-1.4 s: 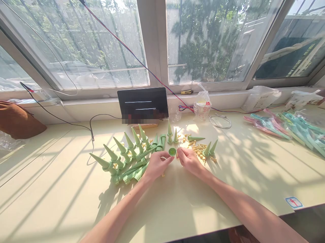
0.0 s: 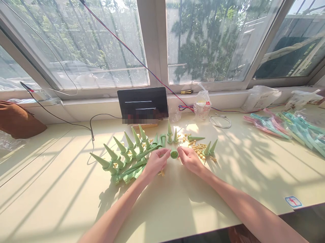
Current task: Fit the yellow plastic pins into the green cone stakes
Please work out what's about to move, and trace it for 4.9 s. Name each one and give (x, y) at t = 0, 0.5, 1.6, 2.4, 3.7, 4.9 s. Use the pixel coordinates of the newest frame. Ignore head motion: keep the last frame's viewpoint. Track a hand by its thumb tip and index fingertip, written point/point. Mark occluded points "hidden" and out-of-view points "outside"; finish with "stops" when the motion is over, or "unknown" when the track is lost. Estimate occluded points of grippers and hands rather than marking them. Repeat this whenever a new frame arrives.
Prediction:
left hand: (172, 150)/(173, 154) (172, 151)/(172, 150) (173, 153)/(172, 149) (174, 155)/(173, 149) (174, 152)/(174, 158) (178, 157)/(177, 156)

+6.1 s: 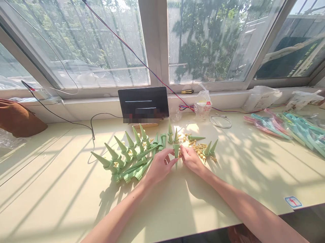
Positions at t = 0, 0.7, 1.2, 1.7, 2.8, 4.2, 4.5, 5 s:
green cone stake: (176, 153) (176, 152) (176, 152) (176, 150) (172, 154) (171, 157) (170, 159) (170, 160)
left hand: (177, 159)/(177, 155) (175, 158)/(176, 157) (174, 158)/(176, 156) (174, 157)/(176, 156) (174, 150)/(172, 146) (174, 150)/(173, 149) (175, 152)/(179, 156) (175, 151)/(179, 156)
right hand: (180, 144)/(182, 157) (180, 144)/(184, 157) (180, 144)/(185, 157) (179, 143)/(184, 156) (175, 149)/(180, 158) (174, 152)/(178, 160) (173, 154)/(177, 162) (171, 158)/(176, 162)

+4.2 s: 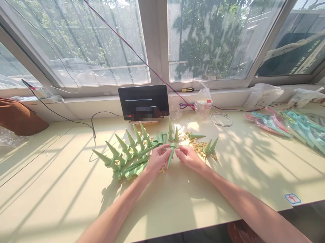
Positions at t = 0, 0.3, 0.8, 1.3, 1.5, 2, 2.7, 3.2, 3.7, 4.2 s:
left hand: (174, 148)/(173, 147) (175, 150)/(179, 154) (175, 149)/(179, 154) (175, 150)/(180, 150) (176, 150)/(179, 148) (176, 150)/(178, 147) (177, 150)/(177, 147) (172, 146)/(170, 143) (174, 151)/(174, 148) (171, 147)/(169, 149)
right hand: (175, 150)/(178, 158) (173, 152)/(177, 160) (171, 156)/(176, 159) (172, 155)/(179, 161) (172, 155)/(179, 161) (172, 156)/(179, 162) (172, 155)/(181, 161) (175, 149)/(177, 153) (179, 145)/(183, 153) (180, 142)/(182, 151)

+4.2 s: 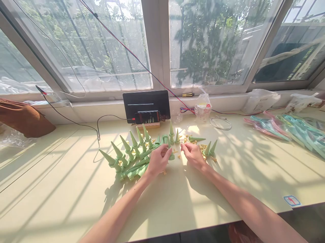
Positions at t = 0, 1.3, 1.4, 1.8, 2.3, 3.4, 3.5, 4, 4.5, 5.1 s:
green cone stake: (171, 153) (173, 162) stops
yellow plastic pin: (176, 153) (179, 164) stops
left hand: (172, 149)/(171, 150) (171, 149)/(168, 158) (172, 149)/(168, 159) (171, 151)/(173, 151) (175, 153)/(175, 154) (175, 152)/(175, 155) (174, 152)/(175, 155) (173, 150)/(173, 155) (174, 151)/(175, 152) (174, 151)/(174, 155)
right hand: (181, 144)/(183, 153) (179, 153)/(179, 154) (179, 155)/(179, 154) (180, 155)/(179, 157) (179, 148)/(178, 151) (177, 149)/(176, 153) (177, 149)/(175, 152) (178, 145)/(180, 152) stops

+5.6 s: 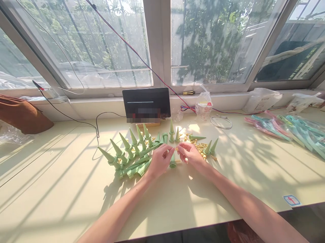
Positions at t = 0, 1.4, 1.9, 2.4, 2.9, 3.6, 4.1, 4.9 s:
green cone stake: (173, 160) (173, 160) (173, 160) (174, 160) (174, 160) (174, 160) (167, 148) (168, 147)
yellow plastic pin: (176, 148) (180, 146) (181, 146) (183, 144) (183, 144) (183, 143) (180, 144) (176, 147)
left hand: (174, 149)/(173, 155) (174, 148)/(173, 156) (175, 153)/(175, 157) (176, 158)/(177, 159) (179, 160)/(178, 161) (180, 165)/(179, 158) (173, 149)/(172, 144) (173, 149)/(172, 142)
right hand: (178, 146)/(178, 153) (182, 142)/(180, 148) (182, 142)/(181, 147) (183, 140)/(183, 144) (183, 140)/(184, 145) (183, 140)/(184, 145) (181, 142)/(181, 146) (180, 145)/(178, 147)

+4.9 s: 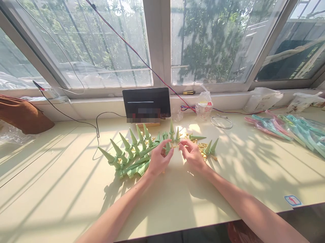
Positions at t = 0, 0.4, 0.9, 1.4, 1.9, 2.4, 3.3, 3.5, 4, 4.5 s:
left hand: (174, 149)/(172, 141) (174, 149)/(167, 136) (174, 149)/(169, 140) (175, 149)/(170, 140) (174, 150)/(170, 140) (173, 150)/(170, 141) (173, 150)/(172, 144) stops
right hand: (180, 145)/(179, 147) (179, 147)/(177, 148) (178, 148)/(176, 148) (177, 149)/(175, 148) (177, 149)/(176, 148) (177, 148)/(176, 148) (177, 147)/(178, 151) (177, 146)/(178, 152) (179, 145)/(181, 157) (176, 149)/(176, 149)

